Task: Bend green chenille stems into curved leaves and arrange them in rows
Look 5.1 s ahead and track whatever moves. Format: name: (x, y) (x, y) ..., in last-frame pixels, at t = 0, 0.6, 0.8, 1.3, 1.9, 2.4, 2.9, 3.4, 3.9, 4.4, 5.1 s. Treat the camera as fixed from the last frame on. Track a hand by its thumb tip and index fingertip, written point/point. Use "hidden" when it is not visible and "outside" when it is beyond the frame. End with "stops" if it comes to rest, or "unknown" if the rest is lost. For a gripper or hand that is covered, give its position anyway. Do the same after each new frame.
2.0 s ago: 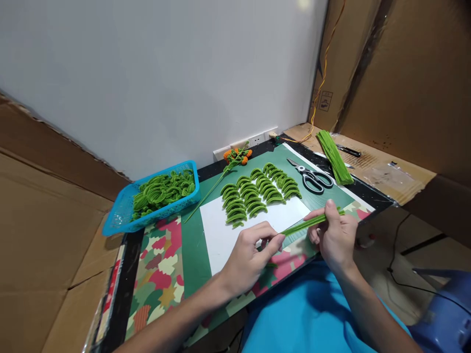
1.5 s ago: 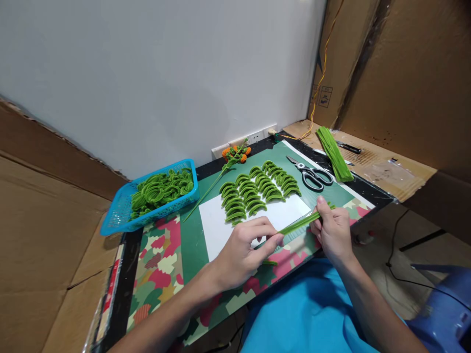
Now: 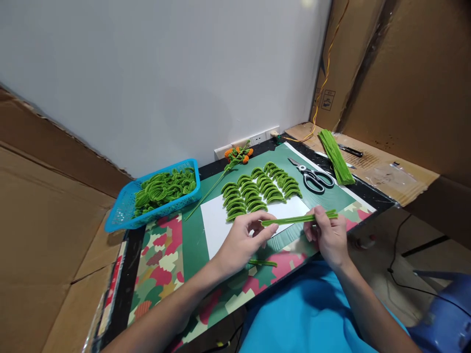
green chenille stem: (299, 219) (290, 223) (290, 225) (288, 227) (284, 226) (280, 225) (275, 220) (274, 223) (273, 228) (278, 233) (276, 231)
left hand: (281, 225)/(280, 228) (273, 213)/(278, 220) (279, 221)/(276, 221) (278, 222)/(274, 230) (277, 221)/(271, 232) (273, 218)/(272, 224) (268, 213)/(266, 223) (271, 218)/(269, 226) (274, 226)/(274, 232) (278, 232)/(278, 239) (278, 232)/(274, 235)
right hand: (314, 205)/(307, 231) (301, 218)/(288, 230) (299, 224)/(286, 230) (296, 228)/(286, 229) (290, 226)/(279, 229) (285, 227)/(274, 228) (295, 225)/(287, 222) (283, 229)/(277, 231) (279, 233)/(271, 237) (281, 242)/(273, 247) (282, 237)/(277, 244)

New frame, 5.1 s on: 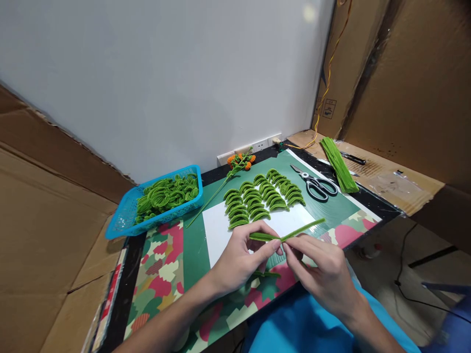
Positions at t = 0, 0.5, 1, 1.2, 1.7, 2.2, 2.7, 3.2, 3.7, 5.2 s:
green chenille stem: (281, 240) (279, 242) (279, 245) (280, 251) (279, 237) (281, 246) (282, 244) (274, 236) (258, 227) (263, 227)
left hand: (284, 242)/(280, 245) (280, 242)/(275, 250) (284, 247)/(278, 251) (288, 254)/(278, 257) (283, 238)/(277, 240) (286, 254)/(281, 251) (287, 247)/(281, 243) (282, 237)/(275, 235) (267, 226)/(264, 234) (262, 225)/(265, 231)
right hand: (287, 247)/(282, 255) (283, 254)/(277, 260) (285, 251)/(282, 257) (283, 256)/(279, 259) (291, 246)/(282, 239) (298, 258)/(280, 247) (300, 251)/(284, 240) (291, 243)/(272, 235) (272, 228)/(262, 230) (279, 232)/(260, 230)

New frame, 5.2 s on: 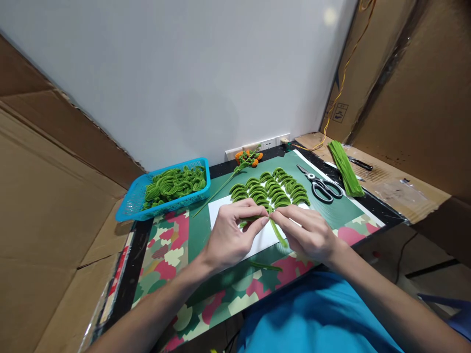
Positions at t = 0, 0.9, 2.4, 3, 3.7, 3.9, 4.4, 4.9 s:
green chenille stem: (271, 219) (281, 215) (300, 230) (315, 220) (293, 228) (290, 231) (298, 235) (287, 232)
left hand: (269, 217)/(273, 223) (278, 213)/(271, 220) (291, 225)/(283, 229) (295, 231)/(293, 223) (289, 226)/(283, 233) (292, 229)/(287, 230) (301, 246)/(290, 252) (296, 235)/(287, 238)
right hand: (286, 224)/(267, 221) (279, 216)/(285, 231) (298, 226)/(296, 239) (316, 217)/(311, 222) (288, 233)/(287, 242) (281, 242)/(281, 253) (288, 243)/(301, 253) (292, 230)/(294, 228)

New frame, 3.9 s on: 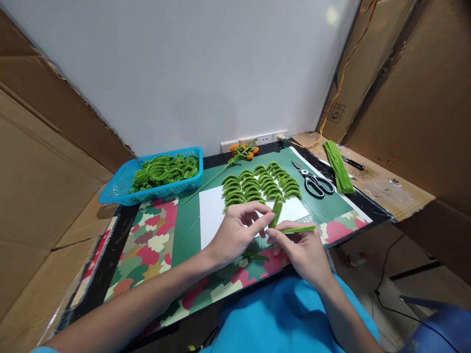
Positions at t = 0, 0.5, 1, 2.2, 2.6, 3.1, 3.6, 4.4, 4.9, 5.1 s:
green chenille stem: (277, 220) (285, 224) (274, 220) (267, 224) (271, 224) (272, 224) (272, 223) (270, 222) (269, 222) (271, 218)
left hand: (279, 217)/(274, 219) (287, 233)/(276, 241) (282, 222)/(274, 227) (277, 214)/(273, 225) (279, 220)/(275, 229) (278, 220)/(275, 233) (278, 222)/(265, 236) (280, 219)/(270, 224) (280, 221)/(271, 227) (281, 223)/(273, 225)
right hand: (267, 230)/(266, 242) (274, 231)/(287, 243) (279, 218)/(281, 217) (276, 221)/(273, 219) (277, 218)/(278, 213) (277, 223)/(277, 223) (277, 221)/(276, 221) (276, 221)/(280, 215) (276, 221)/(277, 214) (280, 218)/(279, 212)

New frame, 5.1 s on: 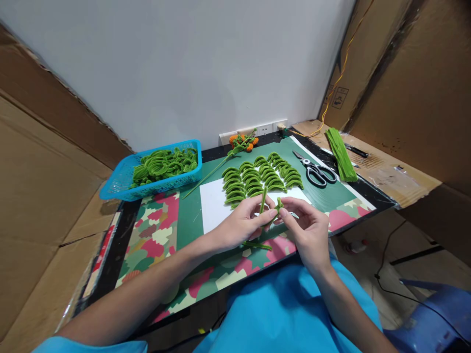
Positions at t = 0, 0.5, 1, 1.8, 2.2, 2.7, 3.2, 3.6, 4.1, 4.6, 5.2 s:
green chenille stem: (271, 209) (270, 207) (269, 207) (272, 215) (270, 213) (267, 209) (268, 208) (275, 217) (271, 210) (269, 210) (274, 220)
left hand: (282, 214)/(273, 216) (282, 212)/(274, 218) (280, 210)/(274, 211) (280, 220)/(278, 226) (282, 219)/(278, 221) (281, 212)/(272, 216) (282, 213)/(274, 222) (289, 222)/(276, 234) (281, 208)/(271, 222) (284, 213)/(271, 223) (284, 222)/(264, 232)
right hand: (280, 209)/(279, 202) (280, 210)/(277, 202) (277, 211)/(275, 207) (279, 216)/(280, 217) (277, 216)/(278, 216) (277, 212)/(276, 207) (282, 213)/(278, 207) (288, 214)/(276, 209) (285, 215)/(278, 216) (284, 217)/(280, 218) (291, 228)/(276, 225)

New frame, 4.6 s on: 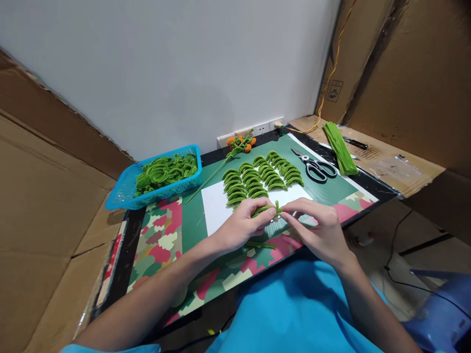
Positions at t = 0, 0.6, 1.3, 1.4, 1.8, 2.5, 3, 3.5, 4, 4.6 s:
green chenille stem: (270, 209) (275, 219) (273, 217) (271, 213) (269, 207) (267, 210) (268, 208) (267, 208) (267, 215) (268, 219)
left hand: (284, 211)/(273, 222) (285, 220)/(266, 231) (285, 221)/(272, 231) (283, 215)/(272, 226) (282, 208)/(275, 217) (279, 208)/(274, 218) (282, 210)/(276, 216) (279, 206)/(270, 216) (284, 217)/(274, 223) (282, 222)/(272, 229)
right hand: (285, 215)/(281, 216) (292, 226)/(277, 224) (290, 224)/(282, 224) (290, 218)/(281, 220) (284, 212)/(280, 212) (286, 215)/(282, 218) (283, 215)/(280, 217) (294, 208)/(276, 203) (288, 218)/(274, 217) (283, 220)/(277, 226)

